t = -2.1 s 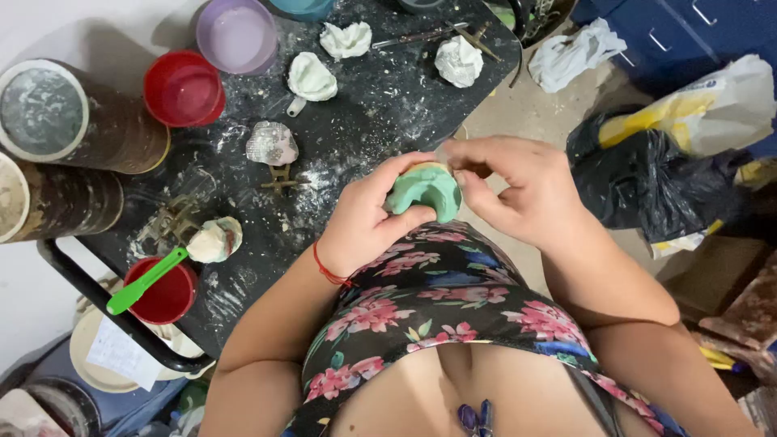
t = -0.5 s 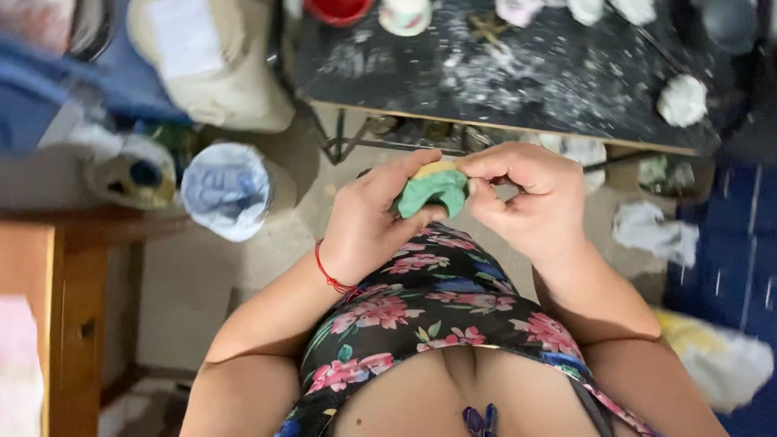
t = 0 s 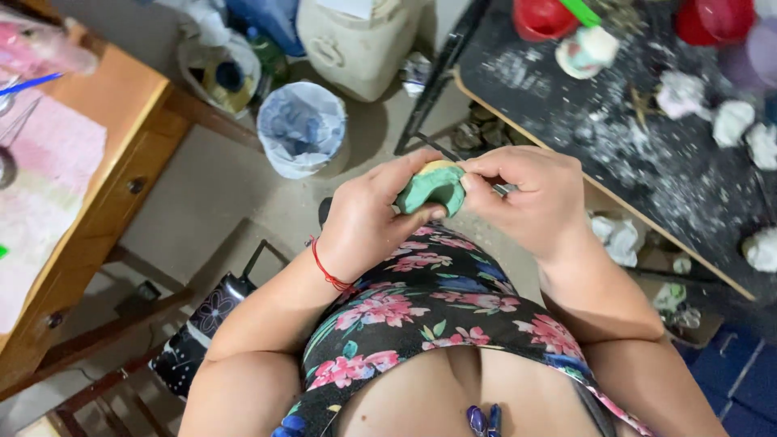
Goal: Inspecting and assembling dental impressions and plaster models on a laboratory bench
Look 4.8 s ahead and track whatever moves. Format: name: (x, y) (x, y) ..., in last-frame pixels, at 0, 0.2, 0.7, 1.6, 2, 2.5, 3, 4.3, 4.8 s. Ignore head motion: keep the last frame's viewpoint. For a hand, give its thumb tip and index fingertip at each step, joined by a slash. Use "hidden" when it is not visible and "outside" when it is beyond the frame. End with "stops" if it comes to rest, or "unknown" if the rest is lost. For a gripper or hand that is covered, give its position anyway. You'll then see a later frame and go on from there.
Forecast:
green dental model on brass articulator: (431, 188) (347, 151) (148, 56) (203, 47) (403, 87) (592, 154) (573, 119) (607, 125) (607, 125)
white dental impression in metal tray: (762, 250) (762, 250) (762, 250) (762, 250) (762, 250) (762, 250) (762, 250) (758, 247) outside
left hand: (447, 212)/(441, 149) (357, 174)/(339, 115) (134, 71)/(113, 16) (194, 92)/(183, 18) (401, 131)/(417, 57) (589, 174)/(601, 129) (567, 134)/(584, 92) outside/(740, 233) outside
right hand: (462, 172)/(467, 172) (364, 126)/(369, 128) (263, 63)/(262, 68) (307, 72)/(302, 80) (446, 143)/(444, 136) (605, 289)/(590, 300) (646, 286)/(647, 286) (773, 258)/(767, 262) outside

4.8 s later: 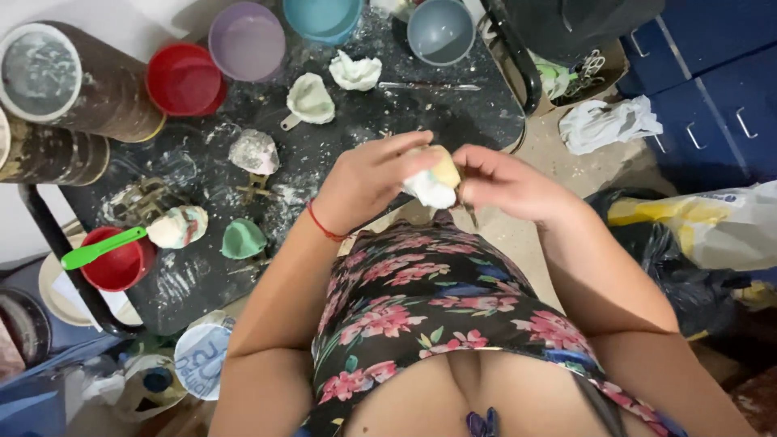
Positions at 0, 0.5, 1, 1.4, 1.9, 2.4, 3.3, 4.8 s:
green dental model on brass articulator: (444, 169) (432, 200) (452, 245) (455, 256) (446, 237) (318, 239) (257, 280) (367, 212)
white dental impression in metal tray: (426, 185) (406, 184) (435, 225) (439, 234) (433, 216) (304, 231) (247, 277) (350, 202)
left hand: (401, 165)/(440, 152) (420, 239)/(397, 147) (418, 260)/(417, 208) (421, 266)/(420, 221) (414, 246)/(402, 203) (331, 264)/(293, 208) (284, 295)/(254, 247) (373, 251)/(328, 174)
right hand: (454, 194)/(446, 180) (431, 216)/(460, 198) (442, 234)/(473, 221) (439, 247)/(468, 225) (448, 239)/(472, 206) (368, 232)/(357, 217) (280, 150)/(295, 144) (385, 223)/(396, 200)

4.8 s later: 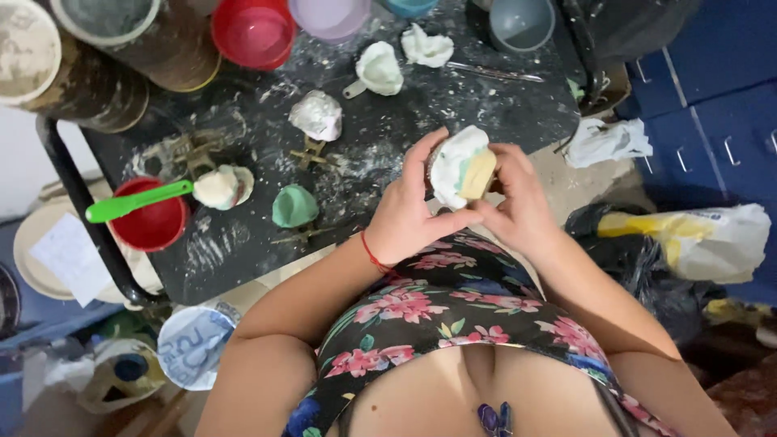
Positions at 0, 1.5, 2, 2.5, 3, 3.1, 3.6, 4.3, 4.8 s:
green dental model on brass articulator: (476, 175) (519, 162) (531, 170) (524, 173) (524, 177) (520, 180) (517, 188) (524, 167) (522, 172)
white dental impression in metal tray: (454, 165) (493, 162) (506, 157) (499, 161) (501, 158) (501, 162) (507, 169) (501, 161) (496, 168)
left hand: (477, 215)/(439, 132) (509, 201)/(525, 109) (515, 191)/(537, 119) (498, 184)/(537, 117) (511, 184)/(527, 121) (506, 159)/(523, 137) (509, 158)/(525, 145) (517, 216)/(522, 105) (509, 211)/(526, 115)
right hand: (469, 194)/(480, 173) (530, 183)/(533, 172) (535, 170)/(550, 169) (534, 172)/(550, 171) (535, 175)/(548, 173) (535, 177)/(546, 177) (540, 180)/(542, 183) (541, 181)/(553, 176) (541, 181)/(552, 182)

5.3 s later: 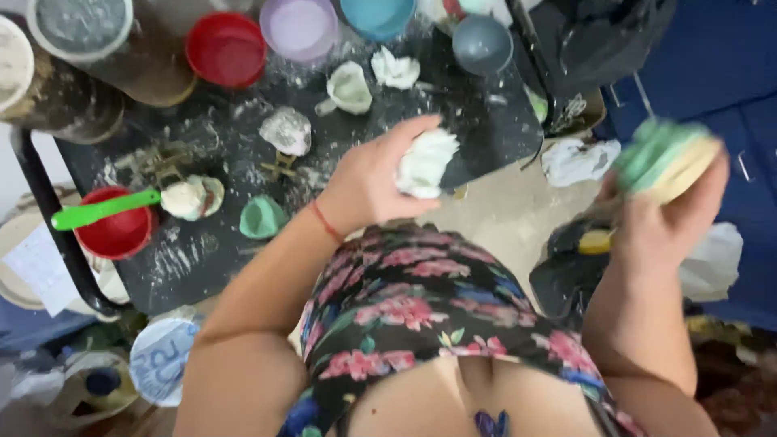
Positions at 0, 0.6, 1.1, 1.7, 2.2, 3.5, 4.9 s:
green dental model on brass articulator: (664, 161) (589, 170) (485, 137) stops
white dental impression in metal tray: (426, 163) (467, 196) (441, 127) (441, 127) (469, 150) (464, 165) (442, 170)
left hand: (437, 206)/(438, 121) (457, 233)/(486, 144) (398, 125)/(434, 89) (421, 155)/(417, 91) (456, 183)/(454, 116) (455, 181)/(464, 146) (443, 169)/(442, 142)
right hand: (636, 175)/(679, 143) (559, 186)/(543, 166) (468, 153)/(467, 156) (504, 137)/(492, 133) (477, 158)/(486, 121) (482, 153)/(479, 138) (482, 195)/(476, 152)

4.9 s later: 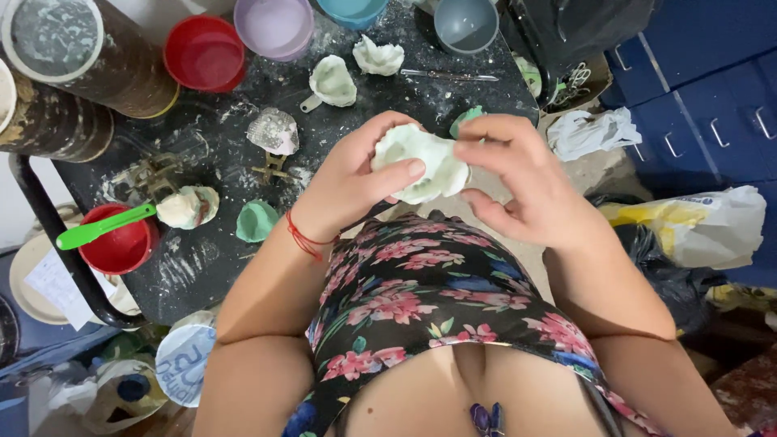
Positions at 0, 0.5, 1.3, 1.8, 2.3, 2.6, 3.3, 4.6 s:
white dental impression in metal tray: (421, 164) (459, 160) (453, 160) (454, 163) (468, 167) (460, 164) (455, 165) (445, 177)
left hand: (422, 163)/(422, 134) (442, 233)/(435, 105) (439, 172)/(429, 136) (424, 170)/(430, 144) (460, 202)/(463, 204) (449, 209)/(442, 127) (441, 180)/(443, 156) (435, 181)/(432, 141)
right hand: (465, 186)/(453, 142) (473, 194)/(481, 166) (473, 182)/(501, 156) (474, 186)/(497, 181) (515, 162)/(486, 138) (497, 161)/(497, 126) (480, 167)/(516, 147) (520, 188)/(499, 148)

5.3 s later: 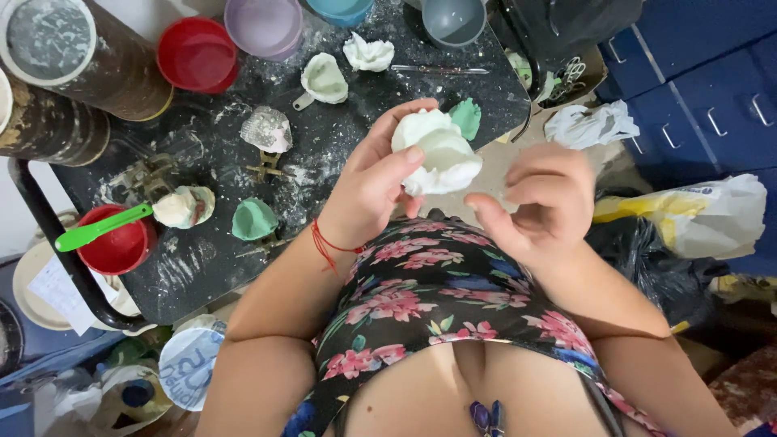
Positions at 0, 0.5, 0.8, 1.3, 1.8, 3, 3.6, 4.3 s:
white dental impression in metal tray: (435, 152) (440, 149) (443, 153) (442, 154) (446, 156) (457, 168) (437, 155) (381, 139)
left hand: (420, 153)/(435, 108) (438, 175)/(412, 100) (441, 182)/(418, 105) (430, 173)/(419, 107) (447, 203)/(424, 110) (455, 218)/(438, 122) (441, 215)/(417, 93) (388, 185)/(353, 104)
right hand: (468, 199)/(509, 194) (477, 171)/(469, 176) (481, 170)/(470, 181) (481, 170)/(468, 185) (501, 167)/(471, 161) (486, 174)/(471, 185) (497, 175)/(481, 178) (519, 160)/(516, 165)

